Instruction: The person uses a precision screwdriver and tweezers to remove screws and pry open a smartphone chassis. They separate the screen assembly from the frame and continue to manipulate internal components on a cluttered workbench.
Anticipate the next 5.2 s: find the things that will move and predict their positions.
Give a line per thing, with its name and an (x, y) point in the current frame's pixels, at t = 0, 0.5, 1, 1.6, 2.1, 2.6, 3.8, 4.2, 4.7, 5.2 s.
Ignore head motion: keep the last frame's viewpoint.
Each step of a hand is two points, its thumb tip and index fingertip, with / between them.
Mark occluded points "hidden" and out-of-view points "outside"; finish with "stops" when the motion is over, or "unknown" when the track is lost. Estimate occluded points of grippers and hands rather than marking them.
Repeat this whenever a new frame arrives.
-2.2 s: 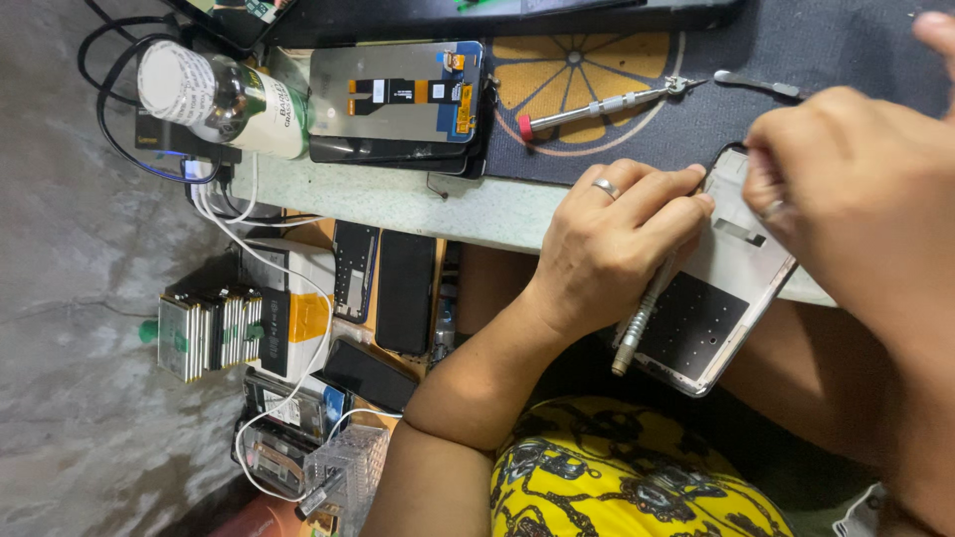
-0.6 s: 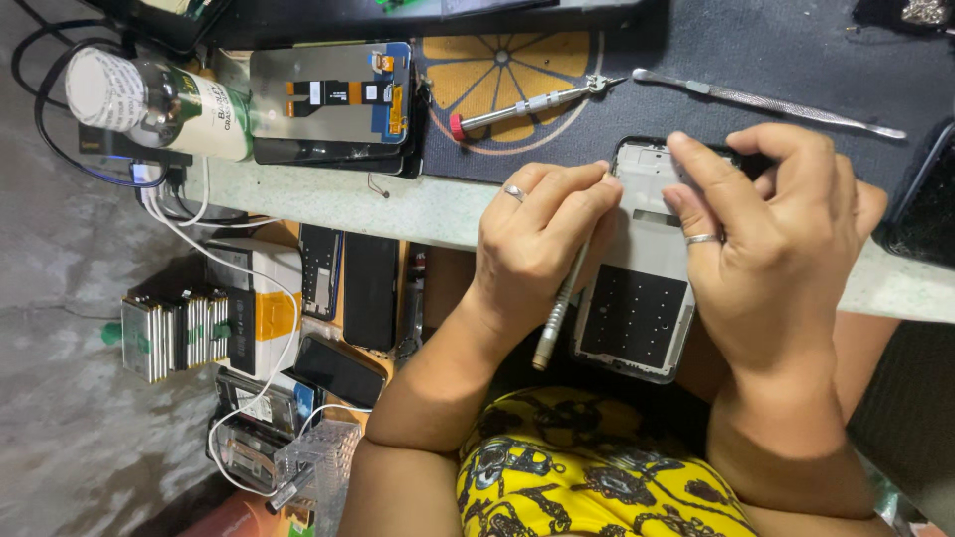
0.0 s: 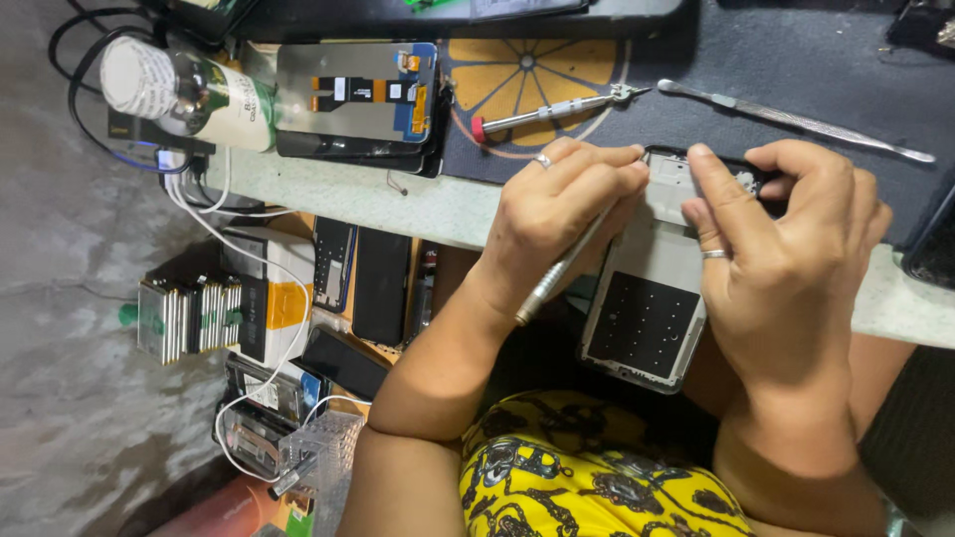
silver pen-shaped precision knife: (571, 252) (553, 217) (552, 211) (567, 226) (577, 286) (564, 308) (568, 329) (572, 327) (579, 326) (588, 331)
left hand: (634, 191)/(636, 174) (638, 185)/(631, 167) (641, 182)/(632, 163) (650, 203)/(638, 183) (618, 222)/(615, 205) (608, 244)/(614, 217) (597, 276)/(605, 239) (601, 280)/(606, 240) (601, 280)/(609, 243) (609, 270)/(613, 234)
right hand: (687, 214)/(698, 167) (691, 209)/(678, 178) (684, 205)/(685, 170) (690, 207)/(676, 172) (698, 217)/(649, 178) (696, 211)/(660, 182) (707, 233)/(662, 181) stops

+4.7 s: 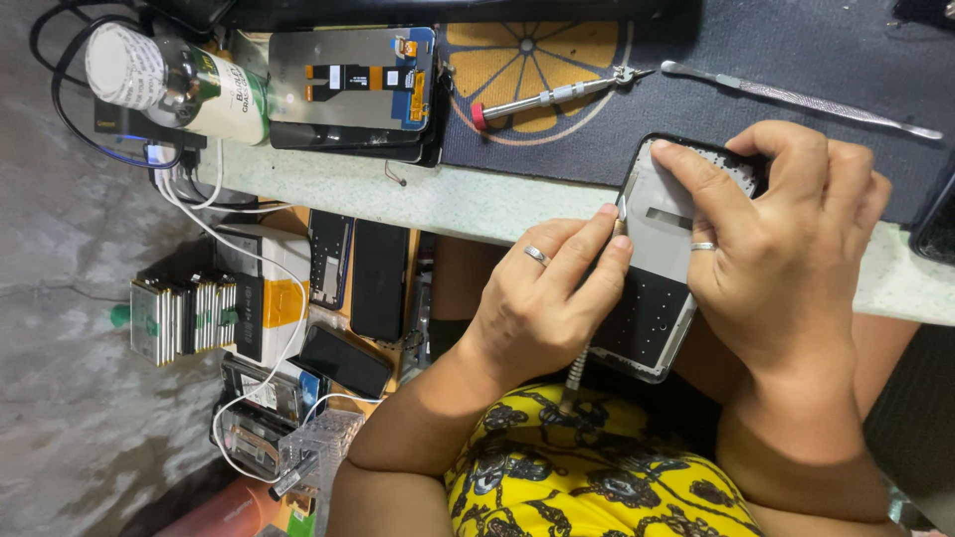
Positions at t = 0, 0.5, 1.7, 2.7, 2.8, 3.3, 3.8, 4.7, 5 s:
silver pen-shaped precision knife: (589, 321) (598, 325) (567, 272) (559, 288) (563, 277) (565, 269) (572, 257) (576, 297) (584, 300)
left hand: (611, 273)/(620, 234) (619, 263)/(624, 225) (613, 221)/(605, 210) (607, 228)/(596, 228) (608, 222)/(598, 220) (607, 216)/(597, 212) (608, 210)/(602, 203) (609, 255)/(607, 237) (610, 263)/(613, 238)

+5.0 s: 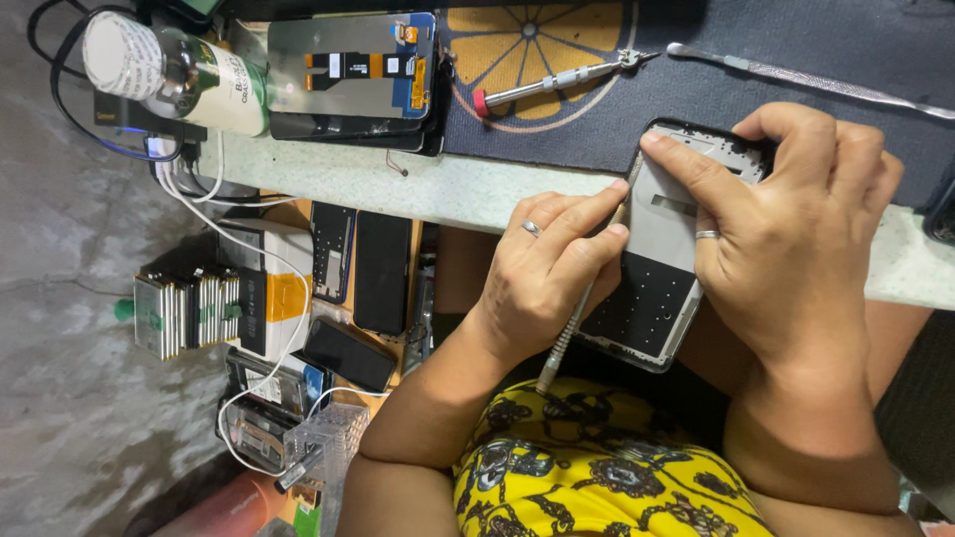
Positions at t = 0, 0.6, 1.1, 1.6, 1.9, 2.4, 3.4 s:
silver pen-shaped precision knife: (586, 291) (606, 301) (618, 280) (625, 267) (620, 277) (623, 252) (596, 250)
left hand: (613, 253)/(616, 227) (628, 249)/(624, 236) (641, 233)/(633, 221) (647, 218)/(645, 205) (644, 217)/(642, 201) (641, 202)/(646, 177) (619, 202)/(630, 174)
right hand: (713, 213)/(666, 160) (717, 216)/(669, 166) (716, 213)/(669, 163) (717, 207)/(675, 158) (709, 201)/(689, 166) (705, 197)/(686, 166) (701, 197)/(696, 170)

